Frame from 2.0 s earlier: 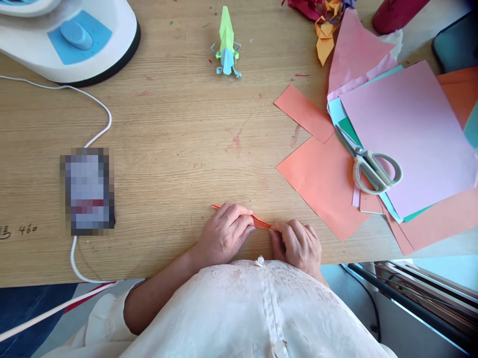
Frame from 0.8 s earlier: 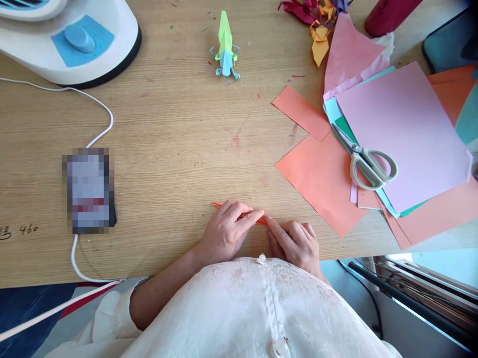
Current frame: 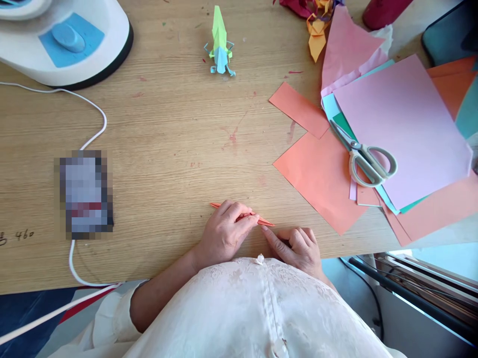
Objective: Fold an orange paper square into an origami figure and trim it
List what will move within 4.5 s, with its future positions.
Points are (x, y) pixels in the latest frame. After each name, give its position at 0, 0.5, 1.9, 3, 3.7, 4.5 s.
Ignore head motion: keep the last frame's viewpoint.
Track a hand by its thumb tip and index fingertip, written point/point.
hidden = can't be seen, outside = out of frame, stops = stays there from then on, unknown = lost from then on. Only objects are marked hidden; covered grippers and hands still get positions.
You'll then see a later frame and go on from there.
orange folded paper figure: (245, 215) (244, 215) (232, 207) (243, 210) stops
left hand: (254, 221)/(260, 221) (255, 219)/(259, 221) (260, 232)/(266, 224) (257, 231)/(271, 224) (254, 234)/(271, 224) (256, 235)/(272, 225)
right hand: (273, 241)/(263, 226) (276, 236)/(263, 223) (278, 235)/(270, 222) (280, 238)/(272, 228) stops

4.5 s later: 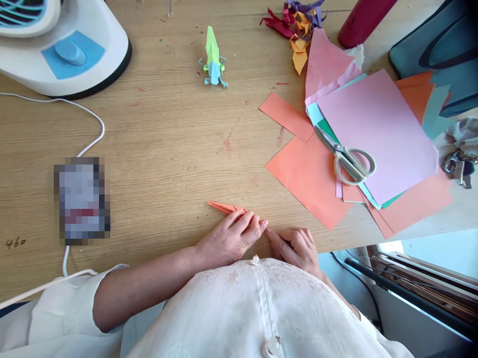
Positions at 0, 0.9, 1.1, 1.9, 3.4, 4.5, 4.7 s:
left hand: (251, 234)/(266, 224) (245, 231)/(266, 223) (245, 231)/(266, 222) (231, 235)/(250, 226) (226, 227)/(244, 220) (224, 230)/(243, 224) (223, 229)/(242, 224)
right hand: (275, 240)/(267, 228) (276, 238)/(267, 227) (274, 238)/(266, 225) (274, 236)/(265, 221) (265, 239)/(248, 226) (266, 235)/(243, 224) (266, 234)/(243, 223)

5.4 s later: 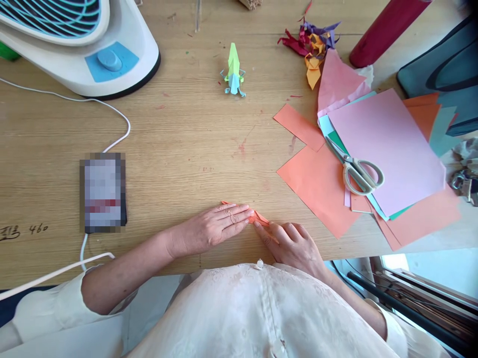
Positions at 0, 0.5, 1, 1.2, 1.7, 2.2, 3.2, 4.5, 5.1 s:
orange folded paper figure: (253, 217) (254, 216) (254, 216) (254, 217) (254, 216) (255, 219) (260, 221) (246, 149) (255, 151)
left hand: (232, 227)/(253, 223) (233, 228)/(254, 223) (233, 228)/(255, 223) (233, 228)/(256, 222) (232, 229)/(254, 223) (241, 225)/(255, 223) (252, 221)/(255, 218) (250, 158)/(247, 159) (258, 157)/(248, 166)
right hand: (276, 236)/(252, 223) (274, 235)/(251, 222) (270, 237)/(249, 224) (273, 237)/(250, 224) (277, 239)/(256, 225) (279, 242)/(262, 225) (277, 219)/(272, 216) (238, 168)/(245, 180) (240, 172)/(245, 179)

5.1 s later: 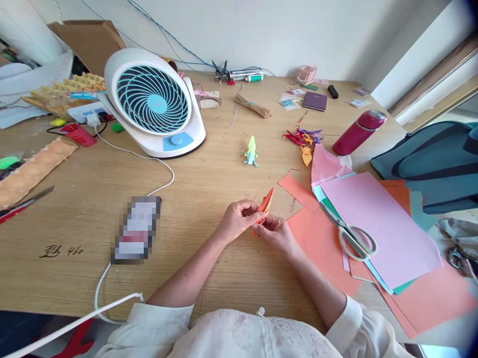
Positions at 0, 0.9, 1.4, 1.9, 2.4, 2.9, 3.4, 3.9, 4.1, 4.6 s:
orange folded paper figure: (264, 209) (260, 210) (260, 209) (257, 210) (256, 215) (254, 213) (253, 211) (255, 213) (254, 211) (246, 208)
left hand: (266, 214)/(258, 219) (265, 215)/(256, 219) (266, 218)/(260, 221) (264, 220)/(259, 221) (265, 226)/(256, 224) (265, 221)/(255, 223) (265, 219)/(255, 222) (264, 221)/(256, 223) (264, 220)/(255, 222) (256, 214)/(248, 217)
right hand: (251, 224)/(254, 230) (255, 222)/(256, 235) (255, 222)/(260, 236) (253, 229)/(261, 240) (254, 226)/(263, 239) (254, 227)/(258, 238) (252, 229)/(259, 238) (251, 234)/(261, 241) (251, 236)/(261, 242) (249, 238)/(260, 242)

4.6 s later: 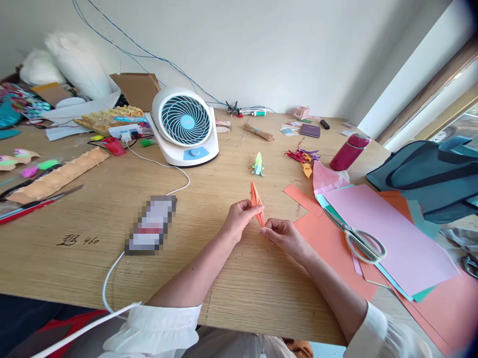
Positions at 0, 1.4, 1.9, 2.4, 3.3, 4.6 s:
orange folded paper figure: (257, 203) (275, 219) (274, 218) (274, 221) (252, 199) (260, 170)
white-handled scissors: (357, 238) (357, 238) (357, 238) (357, 238) (351, 234) (283, 243)
left hand: (266, 206)/(258, 212) (279, 224)/(274, 232) (283, 223)/(274, 227) (278, 223)/(272, 226) (256, 200)/(250, 206) (270, 172)/(264, 174)
right hand: (260, 229)/(269, 237) (273, 216)/(279, 223) (277, 212)/(276, 220) (273, 214)/(275, 222) (354, 235)/(353, 229) (282, 247)/(272, 257)

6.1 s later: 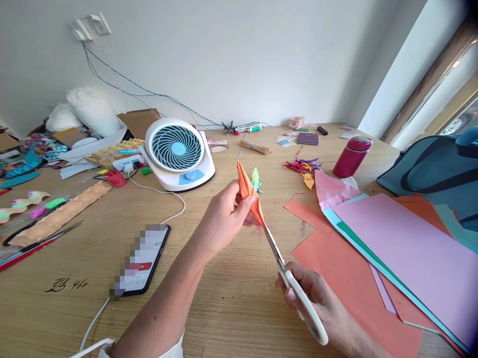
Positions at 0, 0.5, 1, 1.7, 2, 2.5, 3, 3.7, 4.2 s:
orange folded paper figure: (249, 196) (250, 196) (250, 195) (252, 196) (254, 198) (255, 197) (258, 200) (262, 204) (262, 204)
left hand: (261, 199)/(256, 198) (259, 198)/(255, 198) (260, 197)/(256, 199) (261, 198)/(258, 202) (264, 201)/(261, 205) (264, 201)/(261, 206) (269, 205)/(265, 209) (272, 207)/(268, 213) (275, 208)/(270, 215)

